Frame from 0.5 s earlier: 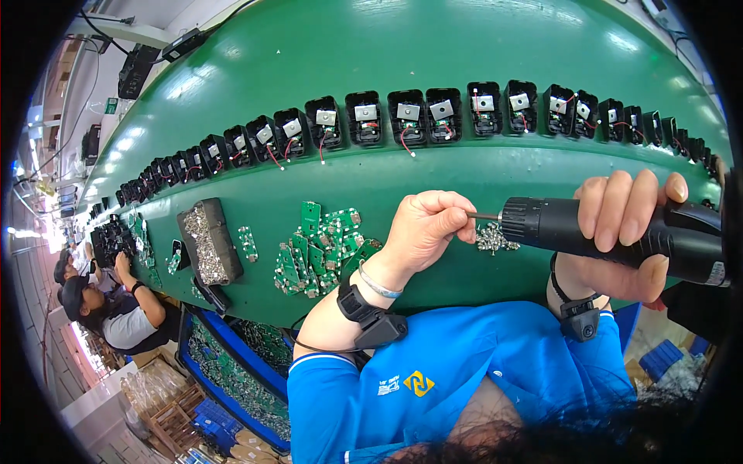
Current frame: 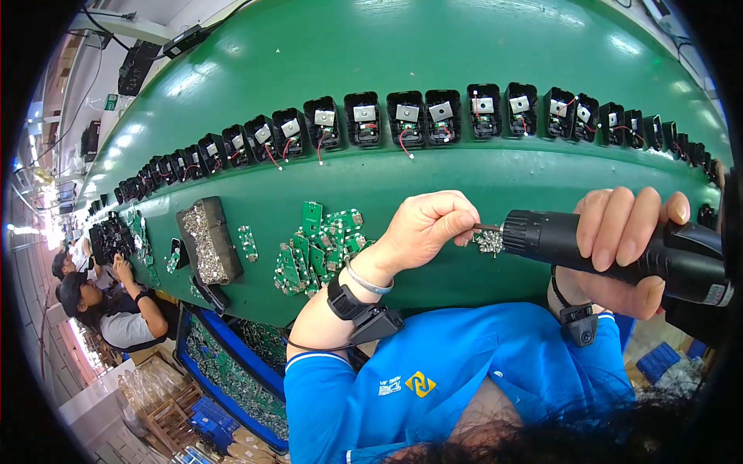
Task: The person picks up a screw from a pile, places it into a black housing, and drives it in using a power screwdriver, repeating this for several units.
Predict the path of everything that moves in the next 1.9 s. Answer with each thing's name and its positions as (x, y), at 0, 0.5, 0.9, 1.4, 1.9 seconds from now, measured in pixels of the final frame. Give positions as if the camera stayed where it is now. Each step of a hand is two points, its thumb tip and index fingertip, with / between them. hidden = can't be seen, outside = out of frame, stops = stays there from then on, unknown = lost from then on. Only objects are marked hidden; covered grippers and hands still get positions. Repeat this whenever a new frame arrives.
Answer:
black power screwdriver: (615, 247) (621, 245) (605, 216) (538, 146) (525, 136)
left hand: (470, 218)/(474, 226) (472, 219)/(480, 220) (460, 195)/(474, 189) (438, 143)/(439, 93) unknown
right hand: (654, 305)/(686, 195) (656, 310)/(691, 202) (648, 273)/(675, 160) (544, 161)/(580, 85) (535, 148)/(557, 78)

